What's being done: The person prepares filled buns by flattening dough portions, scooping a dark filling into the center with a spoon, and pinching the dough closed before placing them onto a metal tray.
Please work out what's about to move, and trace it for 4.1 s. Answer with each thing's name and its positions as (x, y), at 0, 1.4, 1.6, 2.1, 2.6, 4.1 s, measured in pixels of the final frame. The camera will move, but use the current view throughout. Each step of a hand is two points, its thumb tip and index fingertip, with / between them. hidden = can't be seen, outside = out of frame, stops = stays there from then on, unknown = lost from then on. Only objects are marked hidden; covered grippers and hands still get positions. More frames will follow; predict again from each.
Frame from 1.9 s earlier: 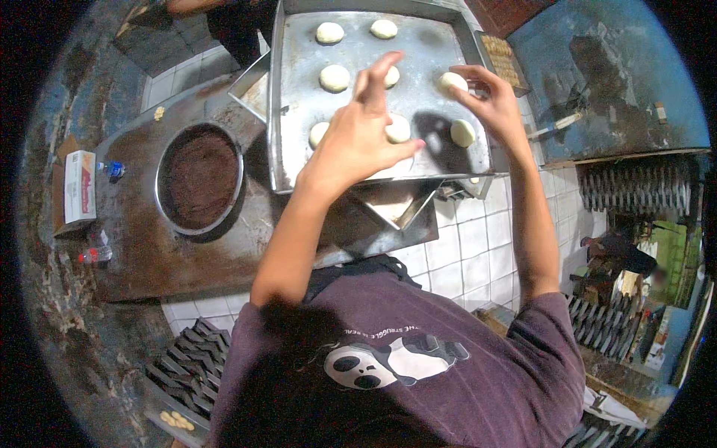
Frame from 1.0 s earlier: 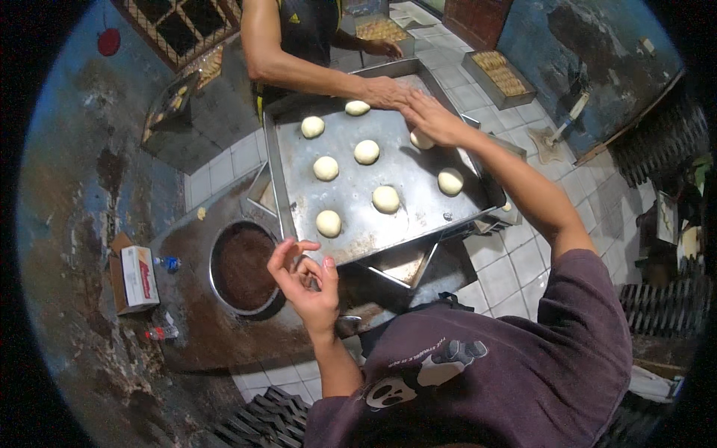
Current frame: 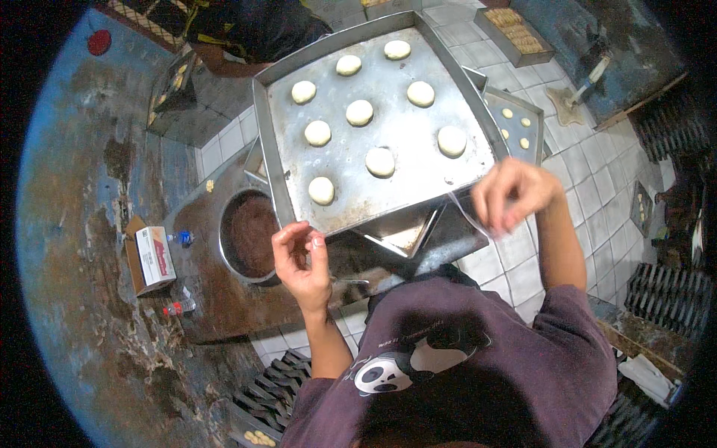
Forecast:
pale dough portion: hidden (344, 179) (289, 228) (242, 284) (265, 306) (244, 287)
metal spoon: (356, 281) (356, 281) (358, 279) (362, 273) (365, 269) (264, 277)
left hand: (319, 236)/(303, 226) (285, 227)/(295, 208) (256, 214)/(282, 212) (234, 277)/(241, 258) (275, 312)/(259, 303) (251, 289)/(243, 281)
right hand: (506, 236)/(503, 230) (340, 169)/(348, 171) (285, 239)/(287, 225) (207, 275)/(218, 280) (364, 276)/(358, 270) (275, 288)/(252, 284)

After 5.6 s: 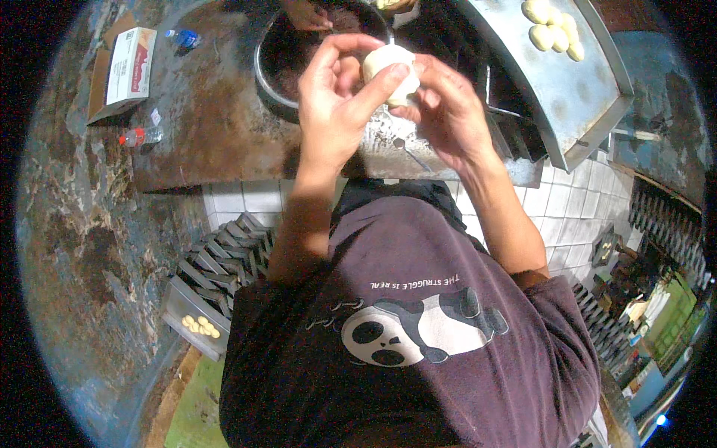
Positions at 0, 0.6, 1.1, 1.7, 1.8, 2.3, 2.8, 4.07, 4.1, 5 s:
pale dough portion: (391, 73) (552, 119) (586, 106) (564, 110) stops
pale dough portion: (542, 37) (542, 37) (542, 37) (542, 37) (542, 37) (537, 38) (502, 39) (281, 143) (282, 142) (269, 145)
metal spoon: (411, 155) (411, 155) (411, 155) (411, 155) (411, 155) (411, 155) hidden (410, 146) (412, 147) (370, 63)
left hand: (398, 69)/(378, 46) (599, 164)/(604, 104) (588, 118)/(599, 82) (537, 94)/(552, 56) (538, 92)/(551, 52) (534, 72)/(535, 36) (476, 3)/(486, 27) (300, 144)/(294, 134) (297, 146)/(292, 136) (289, 141)/(277, 131)
right hand: (422, 66)/(399, 59) (572, 147)/(550, 106) (589, 121)/(599, 91) (543, 111)/(548, 83) (578, 95)/(567, 76) (542, 51)/(532, 30) (502, 53)/(492, 38) (428, 154)/(428, 149) (429, 154)/(429, 148) (390, 61)/(386, 60)

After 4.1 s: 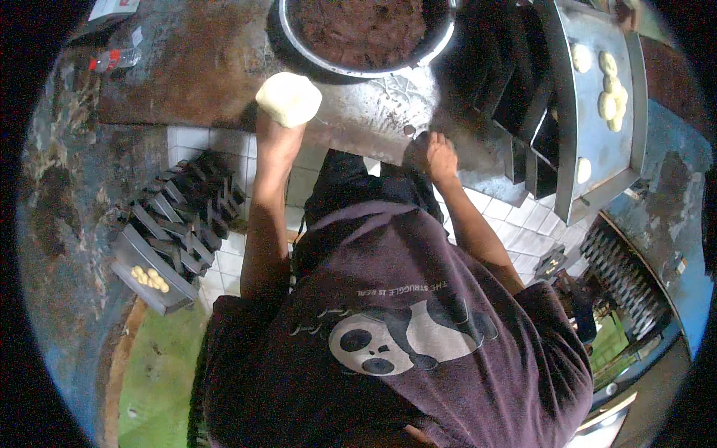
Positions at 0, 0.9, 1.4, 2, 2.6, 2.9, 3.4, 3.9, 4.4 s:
pale dough portion: (289, 99) (277, 102) (317, 85) (337, 79) (415, 112) (421, 127) (454, 78) (571, 147) (590, 133)
metal spoon: (417, 133) (415, 38) (358, 67) (417, 128) (418, 143) stops
left hand: (307, 108)/(303, 94) (304, 104)/(290, 86) (346, 96)/(327, 75) (362, 90)/(350, 79) (424, 144)/(428, 110) (426, 121)/(430, 118) (491, 91)/(471, 55) (606, 196)/(625, 149) (599, 149)/(625, 124)
right hand: (431, 146)/(432, 139) (433, 44)/(429, 40) (391, 72)/(377, 63) (423, 138)/(433, 130) (441, 122)/(435, 101) (413, 167)/(431, 85) (484, 99)/(470, 79) (561, 153)/(564, 117) (602, 191)/(618, 157)

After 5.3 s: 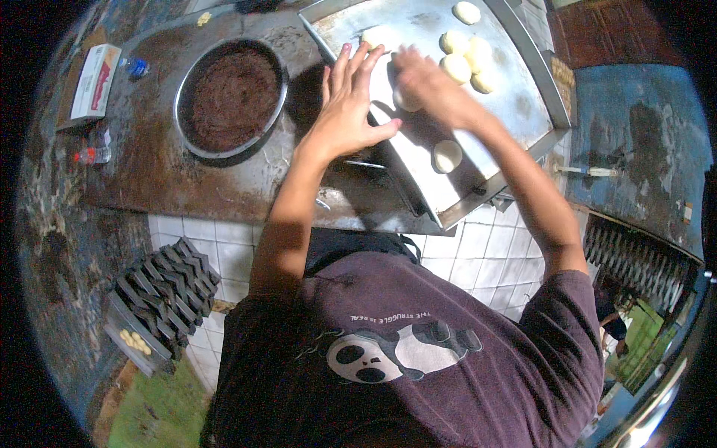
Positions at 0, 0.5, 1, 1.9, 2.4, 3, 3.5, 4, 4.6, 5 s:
pale dough portion: (484, 81) (483, 81) (461, 127) (219, 166) (190, 175) (175, 188) (195, 169) (200, 155) (225, 176) (234, 171)
metal spoon: (322, 204) (322, 204) (322, 204) (313, 189) (307, 180) (267, 114) (199, 154) (290, 180) (304, 204) (304, 204)
left hand: (397, 122)/(381, 49) (392, 123)/(381, 49) (402, 95)/(387, 63) (238, 153)/(236, 128) (196, 176)/(193, 164) (187, 187)/(183, 183) (208, 174)/(195, 161) (212, 159)/(205, 151) (229, 195)/(236, 162) (235, 163)/(248, 156)
right hand: (400, 82)/(404, 54) (484, 85)/(497, 71) (462, 142)/(456, 116) (188, 131)/(198, 133) (314, 189)/(310, 180) (280, 114)/(289, 113) (221, 145)/(217, 144) (297, 183)/(296, 175) (225, 175)/(225, 157) (219, 200)/(204, 148)

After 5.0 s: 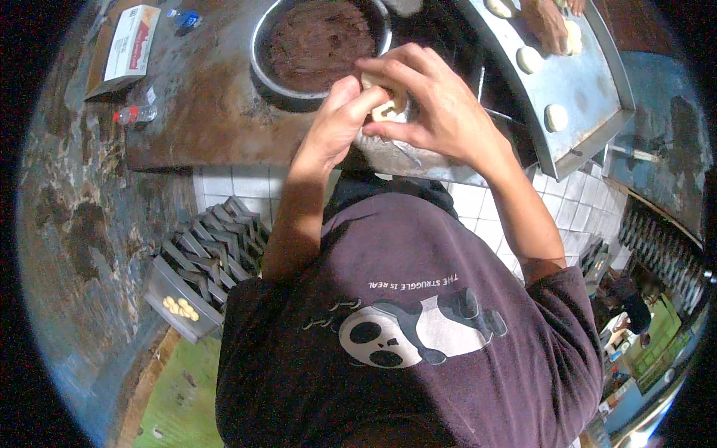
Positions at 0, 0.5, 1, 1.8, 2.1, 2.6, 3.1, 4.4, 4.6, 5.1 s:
pale dough portion: (384, 99) (436, 73) (511, 68) (585, 106) (595, 110) (589, 105) (583, 100) stops
pale dough portion: (562, 44) (562, 44) (562, 44) (562, 44) (562, 44) (562, 44) (565, 41) (386, 53) (363, 87) (263, 117)
metal spoon: (408, 155) (408, 155) (408, 155) (408, 155) (408, 155) (408, 155) (408, 155) (408, 155) (408, 155) (380, 98)
left hand: (385, 90)/(395, 86) (454, 78)/(451, 69) (551, 79)/(524, 47) (597, 127)/(610, 94) (586, 125)/(604, 86) (551, 82)/(557, 41) (548, 73)/(553, 42) (346, 15)/(363, 18) (382, 105)/(368, 66) (277, 117)/(265, 109)
right hand: (374, 125)/(367, 64) (480, 91)/(483, 31) (535, 91)/(522, 68) (599, 144)/(600, 125) (602, 118)/(604, 101) (570, 88)/(578, 74) (578, 64)/(581, 44) (387, 4)/(372, 33) (367, 36)/(370, 54) (403, 118)/(399, 103)

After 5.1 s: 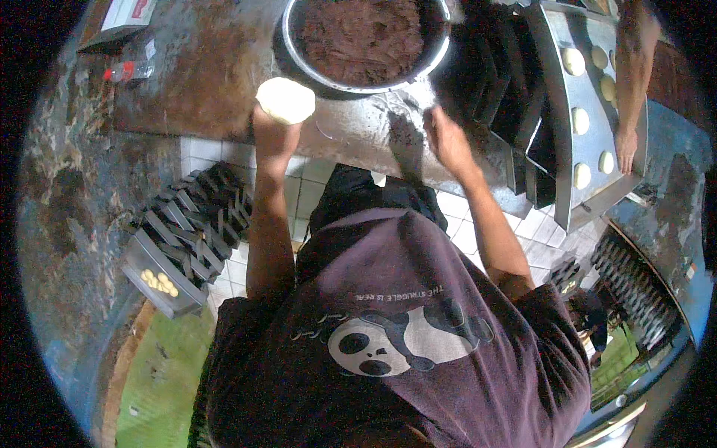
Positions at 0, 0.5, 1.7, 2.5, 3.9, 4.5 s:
pale dough portion: (286, 100) (281, 105) (305, 97) (378, 112) (609, 220) (647, 235)
metal spoon: (419, 106) (410, 53) (330, 86) hidden hidden hidden
left hand: (305, 104)/(292, 92) (294, 106)/(292, 100) (339, 99)/(319, 91) (390, 125)/(387, 109) (583, 171)/(577, 156) (633, 223)/(643, 206)
right hand: (433, 128)/(433, 112) (426, 59)/(424, 56) (363, 89)/(352, 83) (390, 145)/(403, 80) (577, 204)/(610, 170) (609, 187)/(617, 160)

